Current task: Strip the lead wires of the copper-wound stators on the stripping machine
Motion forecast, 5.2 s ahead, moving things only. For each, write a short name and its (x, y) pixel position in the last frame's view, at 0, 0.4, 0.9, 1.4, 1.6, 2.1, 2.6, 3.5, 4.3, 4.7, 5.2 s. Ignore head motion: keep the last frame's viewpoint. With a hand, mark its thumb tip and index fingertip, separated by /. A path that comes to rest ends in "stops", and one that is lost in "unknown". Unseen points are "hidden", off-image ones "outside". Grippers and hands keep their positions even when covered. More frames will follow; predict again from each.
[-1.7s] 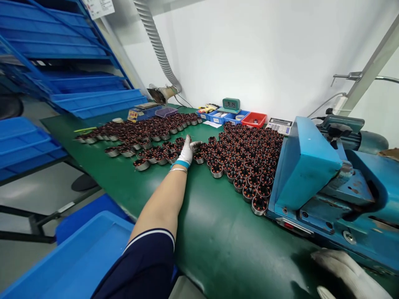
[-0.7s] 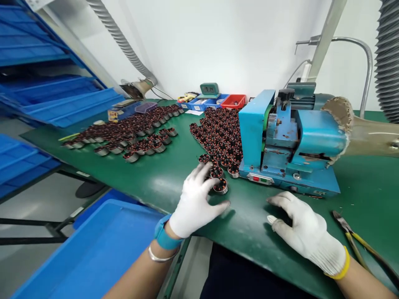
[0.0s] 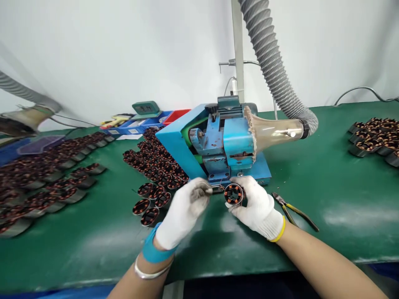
copper-wound stator: (233, 195) (233, 196) (245, 181) (241, 167) (240, 165) (244, 175) (244, 185) (227, 187) (227, 186) (232, 189) (238, 179)
left hand: (218, 193)/(215, 196) (192, 166)/(194, 186) (245, 191)/(234, 169) (251, 178)/(243, 160) (250, 173)/(244, 160) (251, 185)/(242, 165) (242, 201)/(243, 173) (227, 202)/(232, 178) (228, 199)/(230, 180) (231, 200)/(234, 179) (246, 192)/(236, 172)
right hand: (230, 203)/(229, 182) (233, 204)/(230, 182) (234, 187)/(242, 172) (232, 173)/(244, 162) (232, 170)/(244, 162) (233, 178)/(243, 165) (233, 199)/(241, 167) (253, 168)/(253, 181) (249, 173)/(251, 176) (254, 165)/(255, 171) (248, 171)/(250, 166)

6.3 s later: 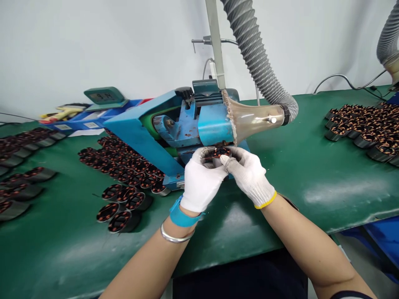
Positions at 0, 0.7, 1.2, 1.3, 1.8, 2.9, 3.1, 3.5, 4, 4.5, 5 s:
copper-wound stator: (221, 154) (220, 173) (215, 178) (211, 175) (213, 167) (217, 159) (219, 156) (205, 173) (108, 280) hidden hidden
copper-wound stator: (123, 222) (123, 222) (123, 222) (123, 222) (123, 222) (123, 222) (123, 222) (123, 222) (123, 222) (113, 225) (209, 183)
left hand: (231, 161)/(220, 151) (232, 183)/(214, 163) (226, 182)/(213, 165) (226, 179)/(208, 165) (226, 171)/(211, 155) (228, 164)/(216, 151) (230, 162)/(218, 149) (213, 180)/(209, 162) (124, 272)/(116, 256) (136, 226)/(128, 224) (201, 204)/(201, 171)
right hand: (220, 157)/(218, 150) (214, 186)/(218, 158) (240, 159)/(246, 171) (249, 146)/(252, 160) (215, 168)/(211, 157) (222, 157)/(218, 152) (225, 154)/(220, 151) (216, 187)/(218, 169) (216, 198)/(210, 184) (206, 206)/(202, 196) (208, 198)/(205, 170)

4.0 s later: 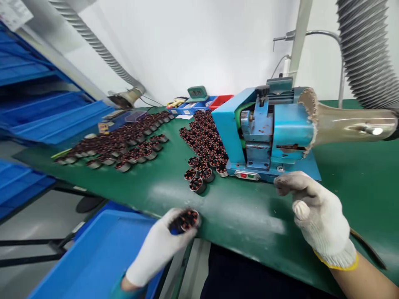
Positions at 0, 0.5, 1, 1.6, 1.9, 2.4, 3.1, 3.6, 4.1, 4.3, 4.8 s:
copper-wound stator: (198, 185) (194, 185) (272, 183) (264, 186) (261, 179) (284, 167) (288, 167) (273, 170) (271, 174) (272, 173) (273, 171)
left hand: (193, 222)/(190, 207) (204, 193)/(199, 188) (266, 200)/(268, 169) (273, 196)/(275, 181) (271, 188)/(264, 168) (288, 179)/(279, 157) (287, 177)/(282, 159) (277, 177)/(269, 156) (275, 177)/(269, 162) (283, 184)/(274, 163) (279, 181)/(272, 161)
right hand: (291, 202)/(281, 185) (266, 203)/(263, 192) (266, 196)/(268, 168) (277, 182)/(270, 181) (275, 180)/(276, 171) (275, 172)/(280, 157) (281, 172)/(282, 159) (281, 184)/(284, 184) (272, 192)/(281, 160) (275, 189)/(280, 164) (282, 187)/(281, 161)

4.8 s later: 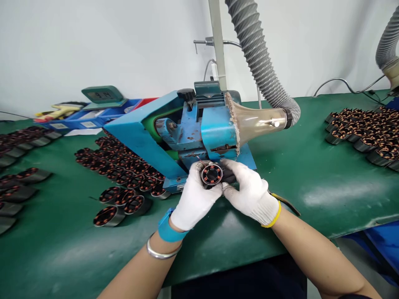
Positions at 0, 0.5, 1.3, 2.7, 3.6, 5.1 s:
copper-wound stator: (211, 175) (215, 177) (220, 181) (222, 158) (218, 169) (223, 175)
left hand: (221, 182)/(212, 165) (220, 181)/(211, 167) (230, 184)/(221, 174) (232, 164)/(224, 156) (228, 179)/(219, 160) (231, 179)/(220, 162)
right hand: (224, 187)/(219, 163) (230, 173)/(229, 174) (229, 168)/(227, 169) (225, 161)/(221, 154) (219, 176)/(224, 160) unknown

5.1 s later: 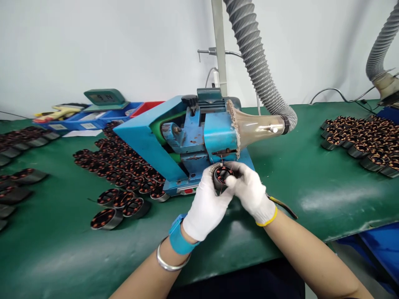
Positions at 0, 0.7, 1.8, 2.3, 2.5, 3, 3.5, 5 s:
copper-wound stator: (223, 178) (221, 164) (159, 254) hidden hidden hidden hidden hidden
copper-wound stator: (106, 220) (106, 220) (106, 220) (92, 223) (86, 235) (208, 221) (223, 169) (216, 176)
left hand: (231, 182)/(221, 165) (232, 165)/(217, 160) (170, 263)/(165, 232) (122, 221)/(100, 212) (127, 222)/(110, 212) (214, 236)/(213, 208) (234, 177)/(222, 163) (218, 179)/(217, 164)

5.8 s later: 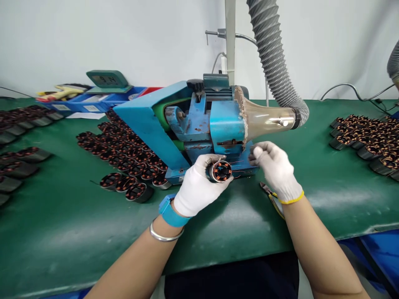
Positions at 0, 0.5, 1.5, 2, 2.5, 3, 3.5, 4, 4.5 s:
copper-wound stator: (220, 171) (221, 167) (229, 156) (229, 159) (229, 174) (225, 167) (228, 155) (230, 156) (222, 162)
left hand: (229, 176)/(220, 158) (232, 174)/(221, 155) (241, 160)/(224, 152) (245, 165)/(225, 154) (239, 178)/(226, 164) (238, 173)/(220, 156) (244, 163)/(226, 149) (244, 167)/(225, 152) (236, 169)/(218, 153)
right hand: (248, 151)/(250, 155) (227, 179)/(231, 164) (235, 159)/(229, 147) (231, 166)/(230, 150) (236, 166)/(233, 164) (225, 173)/(228, 157) (230, 161)/(229, 148) (231, 165)/(230, 150) (231, 174)/(227, 153)

